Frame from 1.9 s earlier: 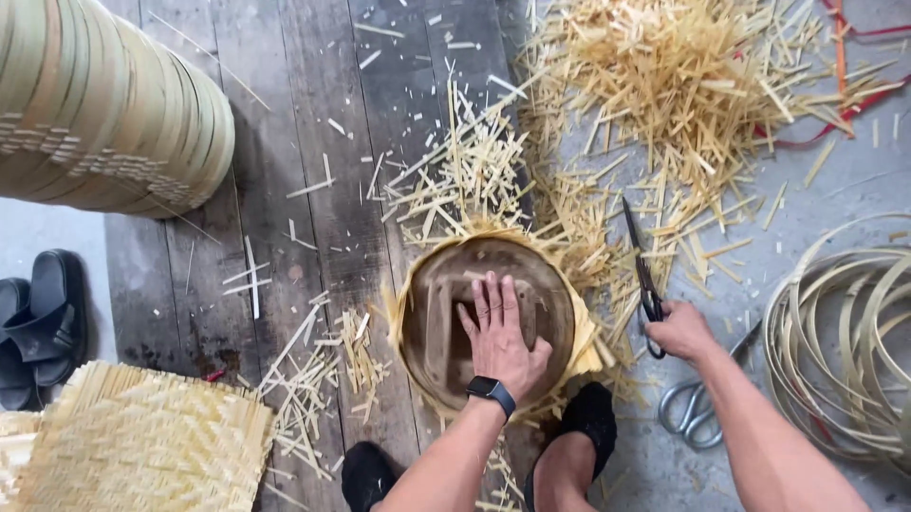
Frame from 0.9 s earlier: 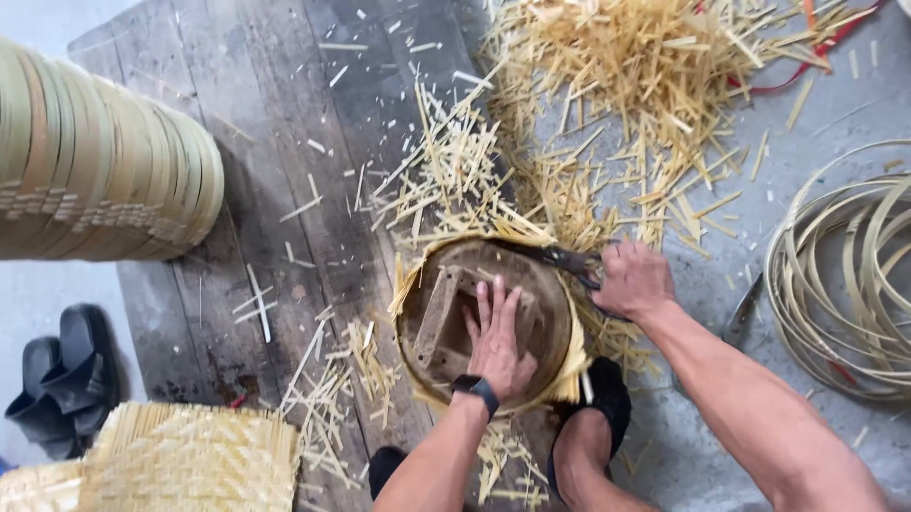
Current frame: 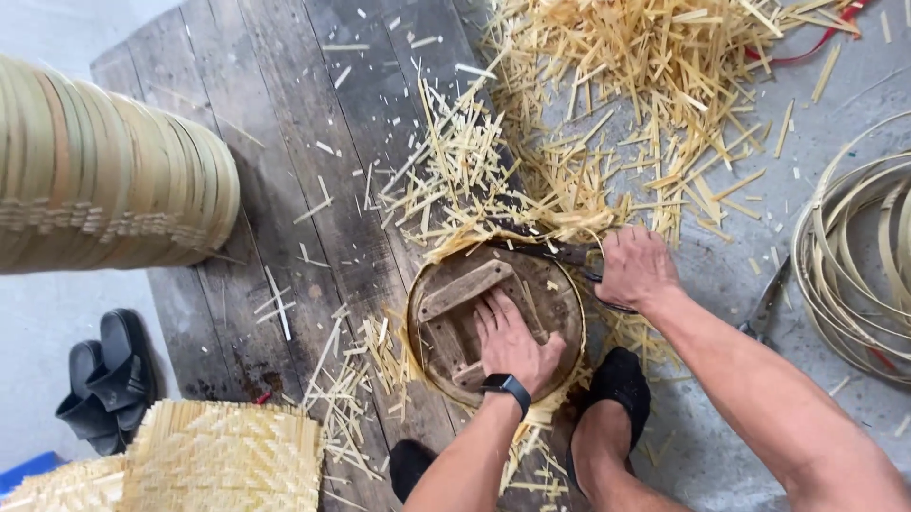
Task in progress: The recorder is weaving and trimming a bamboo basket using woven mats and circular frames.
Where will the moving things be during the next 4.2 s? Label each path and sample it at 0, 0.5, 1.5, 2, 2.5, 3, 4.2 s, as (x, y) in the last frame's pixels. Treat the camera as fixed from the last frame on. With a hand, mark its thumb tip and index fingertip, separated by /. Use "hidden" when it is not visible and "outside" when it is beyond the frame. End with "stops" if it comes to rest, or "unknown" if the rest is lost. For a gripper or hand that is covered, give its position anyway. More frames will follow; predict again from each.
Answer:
round wooden mold with bamboo basket rim: (495, 324) (491, 327) (490, 332) (485, 326) stops
black scissors: (572, 255) (562, 254) (567, 260) (569, 257) (555, 258) (547, 250) (592, 267)
left hand: (558, 337)/(490, 290) (546, 364)/(498, 297) (511, 398)/(515, 321) (544, 319)/(471, 278) (527, 355)/(487, 287) (512, 373)/(500, 295) (542, 332)/(482, 300)
right hand: (602, 268)/(624, 258) (600, 269)/(619, 256) (599, 266)/(608, 254) (606, 257)/(606, 253) (590, 275)/(599, 261) (567, 269)/(592, 246) (624, 275)/(641, 271)

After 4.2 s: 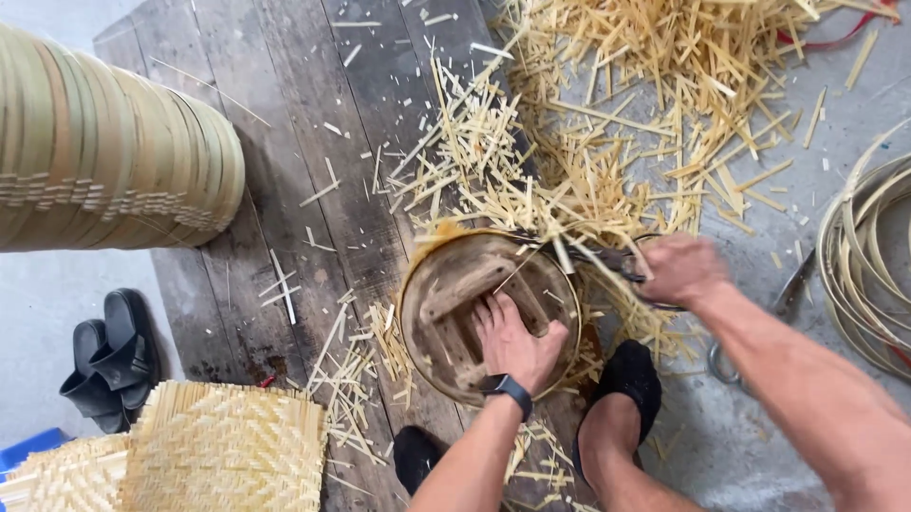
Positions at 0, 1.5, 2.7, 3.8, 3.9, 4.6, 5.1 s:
round wooden mold with bamboo basket rim: (488, 317) (491, 322) (497, 325) (501, 321) (501, 318) (509, 324) (511, 308)
black scissors: (608, 259) (598, 250) (637, 207) (686, 231) stops
left hand: (553, 326)/(492, 291) (521, 397)/(516, 322) (493, 390)/(517, 353) (484, 234)/(467, 251) (457, 253)/(450, 243) (423, 333)/(424, 338) (496, 395)/(483, 396)
right hand: (642, 268)/(659, 264) (642, 259)/(655, 251) (652, 232)/(668, 236) (585, 322)/(599, 316) (582, 324)/(595, 320) (590, 337)/(599, 324) (594, 338)/(597, 334)

